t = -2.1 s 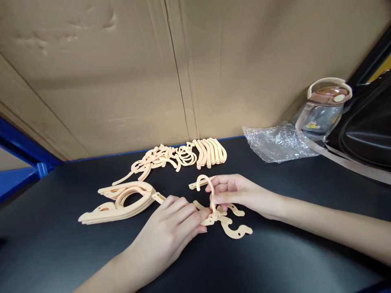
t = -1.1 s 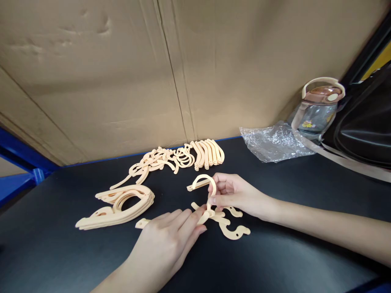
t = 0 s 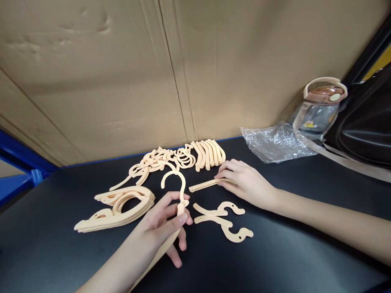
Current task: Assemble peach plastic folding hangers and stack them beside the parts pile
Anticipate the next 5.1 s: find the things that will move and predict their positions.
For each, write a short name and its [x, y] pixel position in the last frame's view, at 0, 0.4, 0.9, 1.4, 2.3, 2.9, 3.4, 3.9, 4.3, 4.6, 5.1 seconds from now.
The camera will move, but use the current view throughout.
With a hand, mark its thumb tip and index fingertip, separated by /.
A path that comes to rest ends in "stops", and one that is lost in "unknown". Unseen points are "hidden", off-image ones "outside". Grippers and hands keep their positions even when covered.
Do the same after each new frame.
peach plastic hanger body with hook: [181, 209] [182, 210] [183, 211] [183, 211] [181, 217] [182, 219] [185, 229] [185, 226] [189, 215] [189, 213] [192, 215]
peach plastic hanger arm: [213, 182] [210, 185] [236, 185] [234, 186] [215, 192] [215, 207] [215, 209] stops
left hand: [197, 212]/[190, 198] [196, 212]/[190, 202] [196, 213]/[193, 201] [197, 212]/[194, 197] [190, 204]/[196, 205] [188, 203]/[201, 206] [194, 213]/[202, 210] [196, 217]/[198, 218] [194, 213]/[197, 207] [195, 213]/[196, 213] [197, 218]/[197, 219]
right hand: [220, 182]/[217, 181] [225, 180]/[211, 178] [233, 170]/[219, 172] [232, 177]/[212, 176] [216, 194]/[215, 192] [215, 207]/[213, 201] [216, 207]/[213, 201] [217, 211]/[216, 202] [217, 211]/[215, 202] [216, 211]/[218, 202] [216, 214]/[221, 202]

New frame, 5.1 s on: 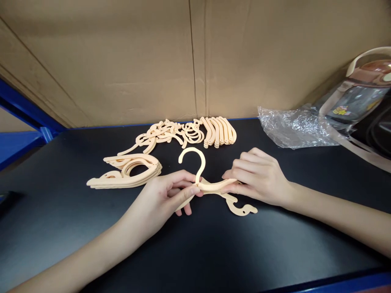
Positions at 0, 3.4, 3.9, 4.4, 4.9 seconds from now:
peach plastic hanger body with hook: [198, 186] [214, 168] stops
peach plastic hanger arm: [224, 184] [210, 157] stops
right hand: [222, 187]/[227, 178] [230, 164]/[224, 166] [230, 164]/[225, 167] [234, 161]/[225, 165] [230, 165]/[219, 165]

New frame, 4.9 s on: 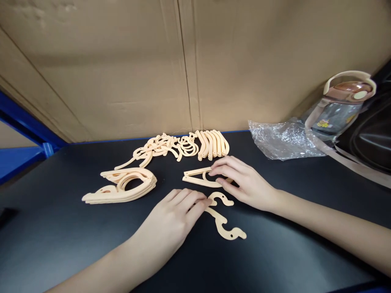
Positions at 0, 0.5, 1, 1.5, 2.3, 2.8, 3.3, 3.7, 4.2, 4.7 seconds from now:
peach plastic hanger body with hook: [207, 179] [207, 180] [213, 186] [214, 190] [212, 192] [214, 192] [214, 191] [214, 192] [218, 193] [213, 190]
peach plastic hanger arm: [202, 171] [202, 171] [204, 171] [204, 171] [203, 174] [203, 175] [203, 174] [203, 174] [201, 170] [203, 162]
peach plastic S-shaped clip: [213, 199] [202, 198] [183, 191] [187, 198] [189, 201] [190, 203] [191, 205] [189, 208] [205, 190] [204, 192]
left hand: [199, 208]/[212, 204] [182, 196]/[202, 189] [186, 190]/[178, 191] [186, 197]/[177, 212] [197, 205]/[179, 214] [199, 204]/[183, 209] [198, 203]/[181, 208] [193, 207]/[182, 214] [182, 201]/[202, 201] [202, 222]/[195, 211]
right hand: [221, 178]/[211, 178] [215, 189]/[208, 184] [214, 201]/[214, 193] [219, 204]/[219, 197] [220, 206]/[222, 198] [220, 205]/[223, 198] [220, 205]/[222, 198] [220, 206]/[221, 199] [221, 209]/[208, 176] [220, 209]/[209, 185]

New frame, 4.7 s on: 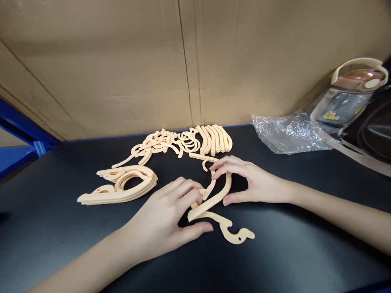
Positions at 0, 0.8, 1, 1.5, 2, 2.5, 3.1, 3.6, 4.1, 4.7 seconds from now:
peach plastic hanger body with hook: [219, 187] [206, 183] [197, 187] [183, 201] [190, 207] [185, 211] [175, 193] [173, 194] [172, 194] [171, 190]
peach plastic hanger arm: [206, 158] [205, 193] [189, 193] [187, 217] [194, 228] [195, 232] hidden hidden hidden hidden
peach plastic S-shaped clip: [208, 190] [202, 189] [200, 189] [197, 189] [202, 193] [195, 182] [190, 181] stops
peach plastic S-shaped clip: [225, 225] [225, 225] [225, 225] [225, 225] [225, 225] [225, 225] [227, 227] [227, 231] [250, 208] [232, 210]
left hand: [208, 222]/[200, 211] [186, 187]/[195, 186] [186, 186]/[193, 181] [178, 187]/[193, 185] [187, 203]/[205, 190] [189, 187]/[189, 187] [216, 235]/[227, 223] [216, 224]/[221, 219] [213, 221]/[218, 227] [215, 212]/[218, 216]
right hand: [226, 208]/[214, 182] [225, 185]/[219, 186] [225, 213]/[217, 210] [216, 207]/[204, 189] [217, 210]/[206, 193] [224, 259]/[222, 225] [245, 225]/[249, 233] [241, 236]/[234, 229] [253, 214]/[245, 219] [237, 211]/[230, 207]

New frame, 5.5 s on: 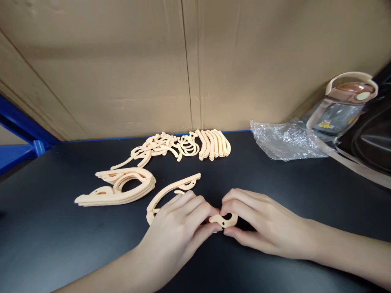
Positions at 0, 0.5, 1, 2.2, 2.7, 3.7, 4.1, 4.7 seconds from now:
peach plastic hanger body with hook: [169, 194] [168, 196] [166, 201] [170, 201] [171, 201] [180, 197] [188, 199] [227, 218]
peach plastic hanger arm: hidden [213, 219] [208, 216] [215, 228] [215, 231] [222, 232] [230, 240] [220, 231]
peach plastic S-shaped clip: [188, 186] [186, 184] [179, 171] [174, 165] [177, 166] [174, 169] [177, 168] [234, 178]
peach plastic S-shaped clip: [232, 220] [234, 207] [228, 209] [235, 231] [236, 236] [228, 209] [228, 219] [200, 206]
left hand: [215, 219]/[218, 222] [211, 221]/[209, 228] [212, 216]/[212, 220] [220, 230]/[218, 230] [223, 236]/[217, 236] [219, 234]/[224, 232] [220, 251]/[234, 249] [213, 257]/[232, 259]
right hand: [229, 229]/[230, 227] [234, 215]/[221, 211] [235, 214]/[223, 219] [236, 243]/[231, 226] [237, 245]/[238, 234] [241, 219]/[231, 225] [233, 256]/[226, 228] [247, 190]/[229, 196]

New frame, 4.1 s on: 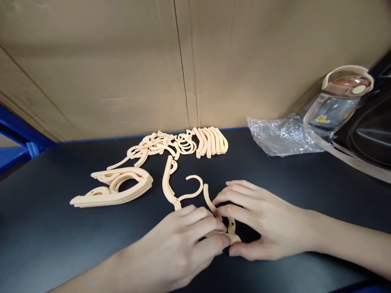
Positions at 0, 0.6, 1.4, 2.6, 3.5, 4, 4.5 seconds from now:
peach plastic hanger body with hook: [185, 198] [224, 215] [225, 223] [222, 216] [226, 209] [160, 193] [112, 181]
peach plastic hanger arm: [227, 237] [217, 228] [224, 243] [219, 235] [227, 228] [159, 207] [112, 193]
peach plastic S-shaped clip: [173, 167] [231, 175] [211, 210] hidden hidden hidden hidden
peach plastic S-shaped clip: [225, 216] [197, 204] [212, 230] [211, 223] [209, 216] hidden hidden
left hand: [217, 247]/[231, 245] [210, 253]/[228, 255] [218, 250]/[224, 200] [218, 233]/[220, 197] [206, 216]/[219, 181] unknown
right hand: [230, 252]/[223, 225] [244, 187]/[227, 194] [234, 217]/[240, 217] [229, 242]/[221, 225] [236, 237]/[232, 202] [231, 222]/[216, 191] [228, 224]/[216, 197]

